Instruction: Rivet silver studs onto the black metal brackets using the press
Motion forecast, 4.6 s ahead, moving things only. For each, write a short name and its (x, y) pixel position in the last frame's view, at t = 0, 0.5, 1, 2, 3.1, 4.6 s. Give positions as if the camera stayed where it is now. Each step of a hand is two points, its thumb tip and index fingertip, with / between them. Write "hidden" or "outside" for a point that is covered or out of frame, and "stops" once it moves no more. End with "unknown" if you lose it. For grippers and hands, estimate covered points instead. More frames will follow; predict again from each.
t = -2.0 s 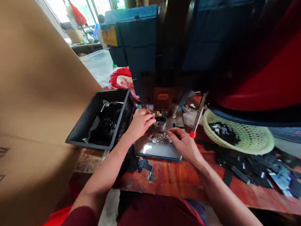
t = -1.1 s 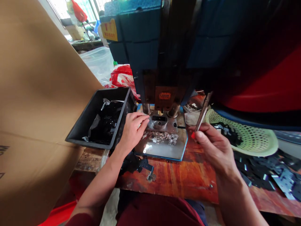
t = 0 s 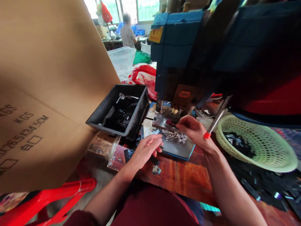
black metal bracket: hidden hidden hidden hidden (158, 150) (171, 116)
left hand: (162, 139)/(164, 139) (171, 157)/(168, 168) (128, 152)/(126, 151) (140, 144)/(137, 148) (158, 144)/(159, 145) (167, 113)/(168, 113)
right hand: (175, 126)/(179, 126) (169, 162)/(165, 156) (218, 145)/(220, 131) (175, 128)/(174, 129) (165, 143)/(165, 149) (177, 118)/(176, 114)

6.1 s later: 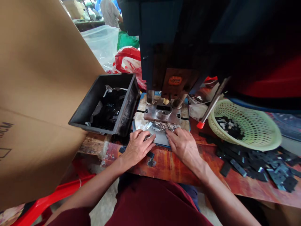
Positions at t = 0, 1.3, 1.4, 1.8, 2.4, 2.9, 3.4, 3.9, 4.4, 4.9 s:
small silver metal clip: hidden (150, 127) (148, 126) (147, 124) (160, 123) (158, 108) (159, 106) (162, 108) hidden hidden
left hand: (153, 144)/(155, 135) (149, 125)/(149, 125) (148, 125)/(147, 126) (146, 123)/(146, 122) (160, 125)/(161, 119) (160, 109)/(161, 106) (160, 108)/(161, 106) (161, 109)/(164, 108) (153, 107)/(156, 105) (137, 133)/(141, 131)
right hand: (170, 136)/(168, 131) (168, 107)/(167, 108) (166, 107)/(166, 108) (166, 109)/(165, 112) (162, 123)/(165, 130) (172, 118)/(170, 123) (172, 121)/(171, 127) (171, 122)/(169, 128) (206, 117)/(191, 118) (203, 112)/(191, 113)

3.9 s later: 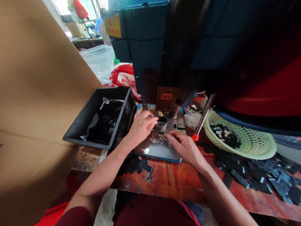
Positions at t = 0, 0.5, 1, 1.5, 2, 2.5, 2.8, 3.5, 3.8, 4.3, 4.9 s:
black metal bracket: (162, 119) (162, 119) (162, 119) (162, 117) (229, 135) hidden hidden hidden hidden hidden hidden
left hand: (156, 121)/(159, 119) (148, 119)/(152, 117) (133, 147)/(137, 145) (147, 152)/(147, 148) (138, 159)/(140, 158) (147, 157)/(150, 149) (145, 153)/(147, 149) (147, 140)/(148, 139) (145, 142)/(146, 139) (142, 142)/(143, 140) (140, 145)/(143, 141)
right hand: (167, 134)/(166, 140) (199, 129)/(186, 129) (196, 124)/(185, 124) (160, 118)/(164, 118) (213, 133)/(214, 131) (170, 143)/(166, 138) (168, 144)/(163, 140) (167, 144)/(168, 144) (168, 137)/(167, 139) (160, 117)/(161, 119) (161, 114)/(162, 117)

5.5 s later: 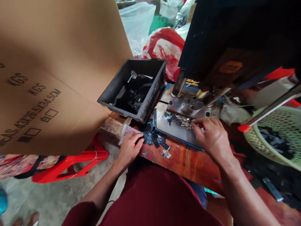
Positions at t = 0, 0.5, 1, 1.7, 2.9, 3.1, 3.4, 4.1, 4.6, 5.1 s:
black metal bracket: (164, 144) (166, 140) (169, 134) (184, 131) (188, 116) (191, 106) (191, 100) stops
left hand: (142, 138)/(145, 135) (146, 135)/(149, 134) (164, 138)/(166, 136) (182, 132)/(184, 129) (188, 111)/(187, 111) (188, 102)/(189, 100) (188, 97)/(190, 95) (187, 98)/(192, 99) (171, 118)/(173, 113) (175, 126)/(179, 120)
right hand: (193, 124)/(193, 125) (155, 144)/(157, 145) (170, 135)/(171, 141) (197, 128)/(193, 124) (199, 119)/(196, 111) (201, 108)/(198, 103) (200, 102)/(198, 98) (198, 105)/(195, 101) (218, 129)/(213, 123) (204, 139)/(199, 132)

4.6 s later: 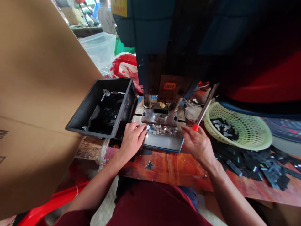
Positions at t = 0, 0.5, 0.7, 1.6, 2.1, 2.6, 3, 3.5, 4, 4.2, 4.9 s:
small silver metal clip: hidden hidden hidden (152, 126) (149, 129) (142, 129) (142, 128) (150, 129) (154, 115) (156, 110) (158, 110)
left hand: (145, 131)/(147, 125) (150, 137)/(153, 130) (154, 136)/(157, 130) (150, 125)/(152, 126) (150, 127)/(148, 128) (142, 130)/(143, 128) (142, 129)/(142, 124) (148, 128)/(148, 127) (154, 118)/(156, 113) (156, 112)/(157, 108) (157, 112)/(159, 109)
right hand: (183, 132)/(179, 127) (176, 142)/(172, 137) (175, 142)/(170, 136) (169, 151)/(164, 145) (165, 133)/(163, 132) (163, 111)/(160, 112) (166, 116)/(160, 114) (154, 128)/(154, 129) (161, 123)/(162, 124) (166, 125)/(167, 128) (168, 128)/(168, 132)

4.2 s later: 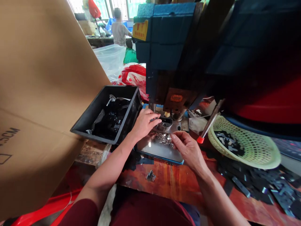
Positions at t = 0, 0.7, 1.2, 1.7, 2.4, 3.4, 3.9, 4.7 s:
left hand: (161, 120)/(162, 117) (161, 121)/(164, 118) (160, 121)/(164, 119) (150, 129)/(153, 129) (153, 140)/(156, 140) (167, 153)/(169, 159) (144, 148)/(146, 148) (148, 139)/(149, 139)
right hand: (171, 135)/(171, 137) (172, 138)/(171, 142) (195, 133)/(186, 136) (197, 135)/(193, 133) (166, 119)/(168, 119) (165, 156)/(162, 154) (206, 141)/(206, 138) (167, 133)/(166, 134)

